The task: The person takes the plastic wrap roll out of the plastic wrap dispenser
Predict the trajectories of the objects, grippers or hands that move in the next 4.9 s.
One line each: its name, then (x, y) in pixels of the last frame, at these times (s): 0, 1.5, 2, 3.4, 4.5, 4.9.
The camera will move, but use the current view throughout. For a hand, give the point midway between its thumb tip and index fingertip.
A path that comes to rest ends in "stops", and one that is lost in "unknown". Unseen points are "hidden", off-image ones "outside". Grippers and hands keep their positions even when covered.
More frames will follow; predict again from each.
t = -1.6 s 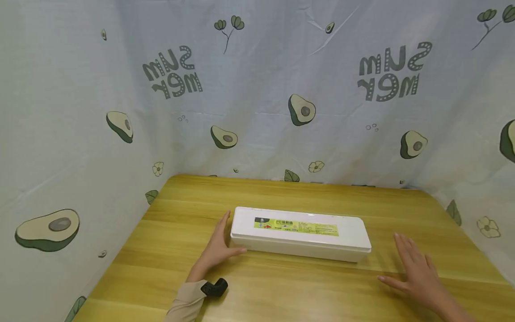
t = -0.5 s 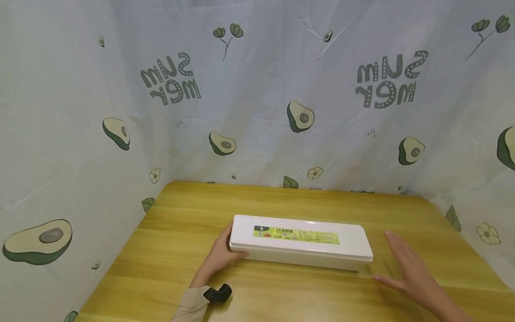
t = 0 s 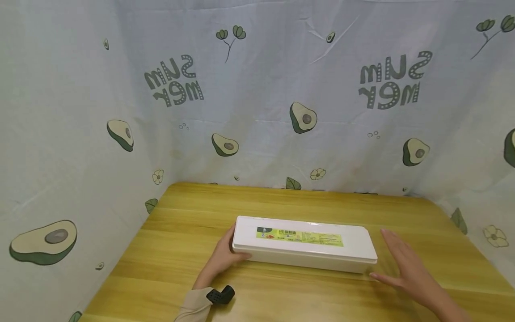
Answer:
right hand: (387, 254) (360, 245) (352, 244) (330, 231) (313, 228) (309, 228)

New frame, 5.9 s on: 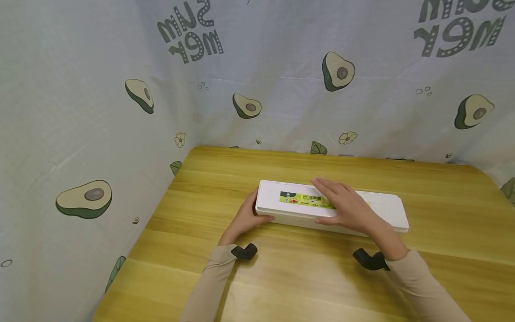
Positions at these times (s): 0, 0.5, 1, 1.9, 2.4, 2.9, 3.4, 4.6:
white dispenser lid with green label: (331, 203) (330, 202) (331, 203) (354, 202) (365, 204) (372, 207) (386, 210) (402, 216)
right hand: (324, 202) (320, 206) (319, 205) (338, 204) (347, 205) (353, 207) (365, 208) (380, 213)

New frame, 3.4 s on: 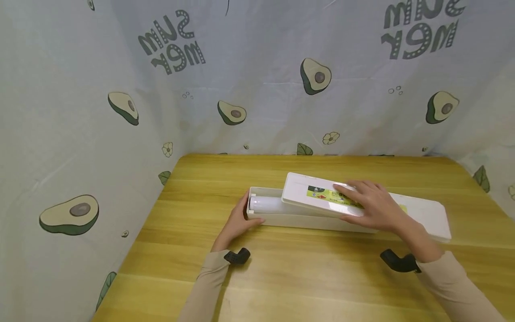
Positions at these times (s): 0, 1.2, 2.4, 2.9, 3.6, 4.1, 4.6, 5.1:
white dispenser lid with green label: (364, 203) (378, 207) (398, 211) (407, 211) (419, 215) (429, 217) (434, 219) (447, 221)
right hand: (347, 203) (360, 207) (378, 208) (386, 207) (397, 209) (407, 209) (413, 210) (427, 209)

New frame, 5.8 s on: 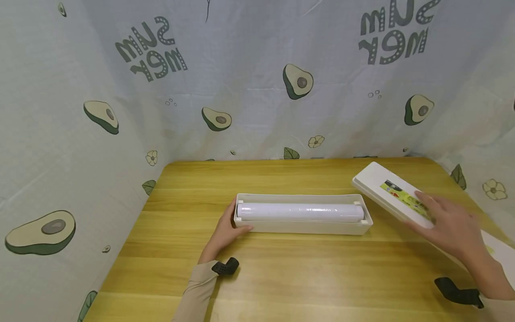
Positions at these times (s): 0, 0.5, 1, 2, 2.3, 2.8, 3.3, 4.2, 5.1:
white dispenser lid with green label: (437, 223) (441, 227) (446, 228) (456, 229) (461, 232) (474, 235) (483, 240) (496, 244) hidden
right hand: (421, 207) (427, 207) (434, 206) (449, 209) (455, 210) (470, 215) (483, 217) (500, 227) unknown

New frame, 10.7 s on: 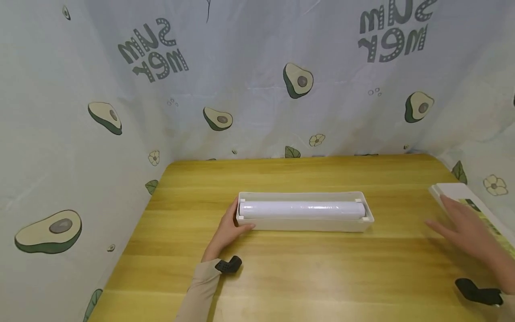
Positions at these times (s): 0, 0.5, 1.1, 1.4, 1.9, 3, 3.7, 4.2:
right hand: (447, 207) (440, 203) (437, 204) (431, 203) (425, 203) (413, 201) (403, 200) (396, 200)

